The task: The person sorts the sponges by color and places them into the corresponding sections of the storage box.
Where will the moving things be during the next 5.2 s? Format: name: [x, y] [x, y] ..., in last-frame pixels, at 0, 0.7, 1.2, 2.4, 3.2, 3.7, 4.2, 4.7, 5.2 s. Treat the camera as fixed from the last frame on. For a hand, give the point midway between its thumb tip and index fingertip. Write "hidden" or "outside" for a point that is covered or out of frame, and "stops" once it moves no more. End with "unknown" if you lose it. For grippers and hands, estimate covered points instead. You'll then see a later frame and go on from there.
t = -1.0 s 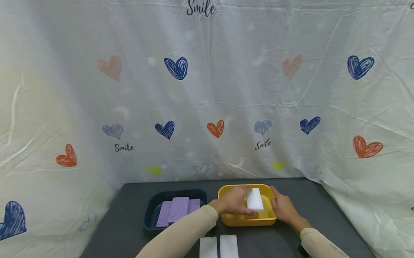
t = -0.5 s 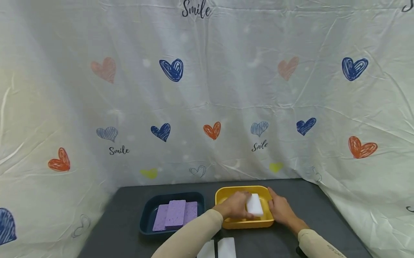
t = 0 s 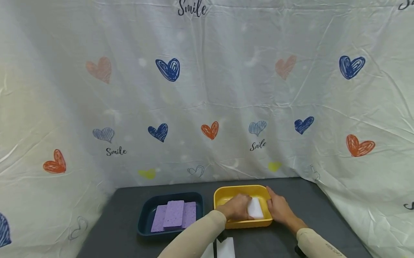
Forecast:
left hand: [240, 209] [240, 206] [235, 202] [224, 201] [210, 215] [205, 230] [203, 245] [202, 254] [202, 254]

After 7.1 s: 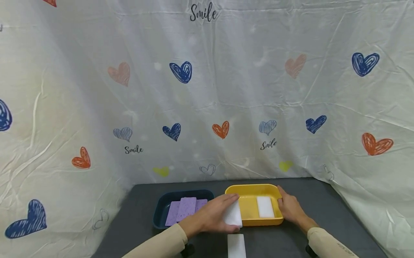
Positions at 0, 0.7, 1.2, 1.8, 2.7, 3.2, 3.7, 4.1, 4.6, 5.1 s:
white sponge: [234, 214] [244, 204] [247, 204] stops
left hand: [227, 208] [237, 199] [239, 198] [239, 201] [241, 203] [239, 197] [239, 199] [235, 206] [229, 217] [228, 234]

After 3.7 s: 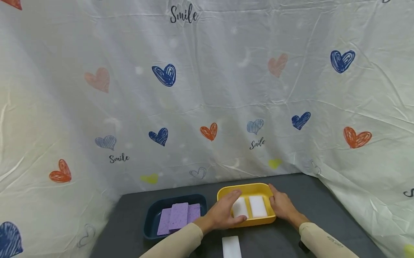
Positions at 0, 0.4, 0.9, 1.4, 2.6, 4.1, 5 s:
white sponge: [232, 249] [232, 249] [232, 249] [232, 249] [233, 251] [234, 247] [236, 218]
left hand: [231, 201] [227, 208] [222, 220] [221, 237] [223, 250] [226, 244] [226, 214]

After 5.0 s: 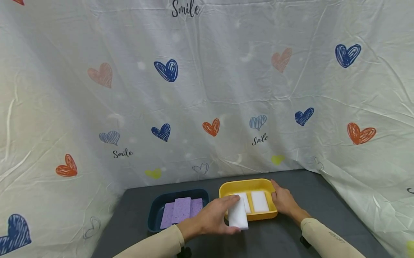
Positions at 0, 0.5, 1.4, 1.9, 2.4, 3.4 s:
white sponge: [237, 214] [243, 196] [248, 193] [252, 197] [252, 200] [250, 201]
left hand: [228, 210] [233, 193] [237, 189] [241, 195] [241, 196] [231, 192]

